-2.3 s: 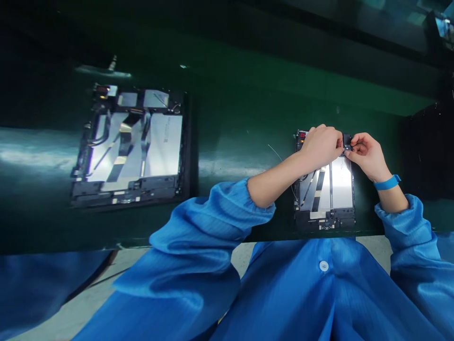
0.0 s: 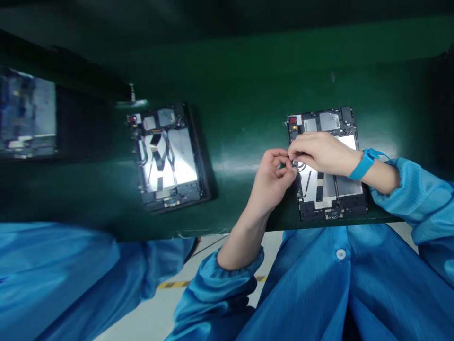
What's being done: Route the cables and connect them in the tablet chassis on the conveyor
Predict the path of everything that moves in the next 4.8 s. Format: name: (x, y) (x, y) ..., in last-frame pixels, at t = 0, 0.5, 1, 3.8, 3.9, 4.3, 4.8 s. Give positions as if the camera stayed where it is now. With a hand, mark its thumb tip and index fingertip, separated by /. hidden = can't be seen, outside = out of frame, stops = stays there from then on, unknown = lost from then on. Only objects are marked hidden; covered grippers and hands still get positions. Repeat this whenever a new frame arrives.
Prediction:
open tablet chassis with cables: hidden hidden hidden outside (392, 0) (327, 162) (326, 165)
left hand: (300, 171)/(288, 157) (297, 161)/(288, 151) (295, 154)/(281, 139) unknown
right hand: (295, 155)/(292, 164) (297, 146)/(290, 153) (299, 135)/(289, 136) outside/(420, 11) (385, 25)/(397, 44) (330, 220)/(336, 221) (320, 101)/(331, 107)

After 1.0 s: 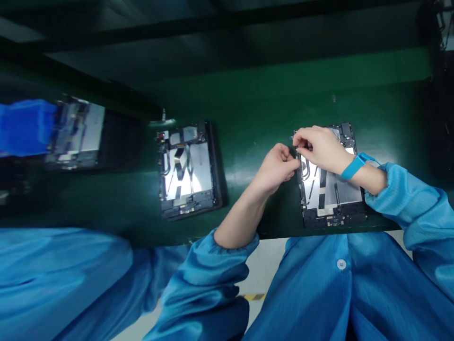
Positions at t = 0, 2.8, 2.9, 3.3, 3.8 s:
open tablet chassis with cables: hidden (403, 13) (379, 38) (328, 172) (327, 174)
right hand: (302, 147)/(294, 149) (399, 21)/(405, 42) (376, 55)/(387, 69) (331, 227)/(338, 229) (321, 117)/(332, 122)

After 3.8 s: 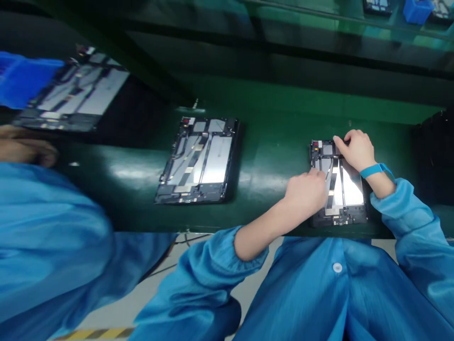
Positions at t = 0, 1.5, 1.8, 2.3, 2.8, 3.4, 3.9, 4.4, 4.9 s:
left hand: (316, 188)/(319, 188) (311, 162)/(311, 161) (311, 159)/(311, 162) (312, 160)/(309, 161) (311, 160)/(309, 160) (309, 157)/(310, 161) unknown
right hand: (335, 137)/(342, 142) (340, 171)/(336, 171) (343, 165)/(345, 166) (343, 162)/(348, 166) (345, 162)/(349, 166) (346, 170)/(346, 168) (347, 171)/(345, 167) (352, 154)/(351, 152) (355, 161)/(360, 160)

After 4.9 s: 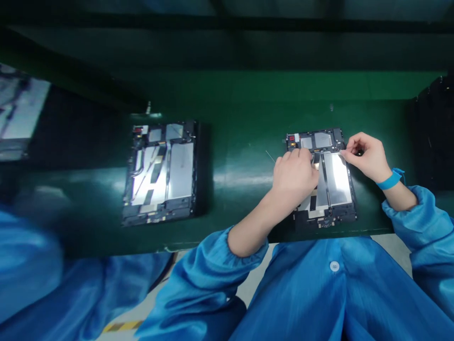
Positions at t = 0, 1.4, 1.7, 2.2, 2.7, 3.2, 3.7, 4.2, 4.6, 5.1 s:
left hand: (308, 166)/(309, 161) (330, 148)/(332, 152) (331, 147)/(334, 150) (332, 144)/(334, 146) (331, 144)/(333, 149) (275, 173)/(284, 169) (279, 185)/(269, 152) (298, 199)/(293, 170) (295, 184)/(288, 167) (295, 183)/(287, 172)
right hand: (342, 152)/(348, 150) (344, 150)/(353, 145) (342, 148)/(355, 144) (337, 149)/(342, 138) (338, 149)/(344, 139) (335, 141)/(338, 134) (314, 189)/(310, 192) (298, 170)/(297, 178) (294, 169)/(293, 177) (295, 170)/(292, 177)

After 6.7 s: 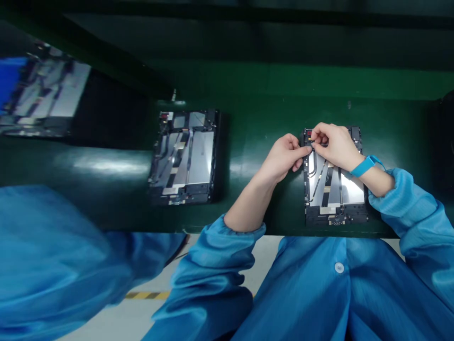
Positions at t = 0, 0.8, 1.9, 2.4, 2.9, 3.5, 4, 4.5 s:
open tablet chassis with cables: (336, 176) (330, 174) (265, 162) (196, 143) stops
open tablet chassis with cables: hidden hidden hidden outside outside (369, 156) (333, 179) (333, 180)
left hand: (311, 150)/(296, 145) (313, 172)/(309, 149) (246, 158)/(236, 140) (243, 127)/(232, 106) outside (336, 199)/(334, 157) (308, 193)/(311, 195) (296, 192)/(291, 195)
right hand: (317, 145)/(312, 142) (345, 174)/(356, 145) (321, 165)/(312, 154) (331, 171)/(321, 158) outside (400, 183)/(399, 170) (331, 125)/(339, 128) (325, 135)/(322, 137)

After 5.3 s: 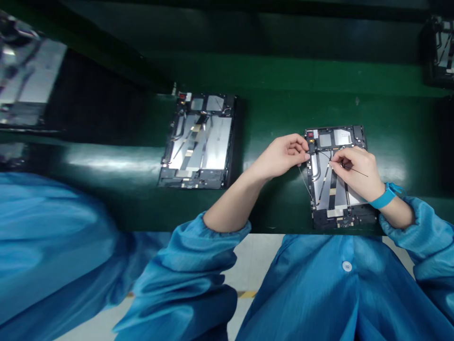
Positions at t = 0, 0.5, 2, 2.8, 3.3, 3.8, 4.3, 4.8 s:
left hand: (311, 159)/(307, 152) (305, 151)/(308, 154) (325, 164)/(324, 164) (325, 171)/(332, 153) (347, 145)/(346, 149) (348, 144)/(348, 148) (350, 139)/(350, 143) (348, 139)/(350, 145)
right hand: (334, 162)/(331, 166) (339, 163)/(332, 164) (361, 157)/(356, 153) (363, 149)/(367, 146) (363, 149)/(367, 145) (365, 147)/(372, 142) (357, 144)/(361, 137) (358, 145)/(365, 138)

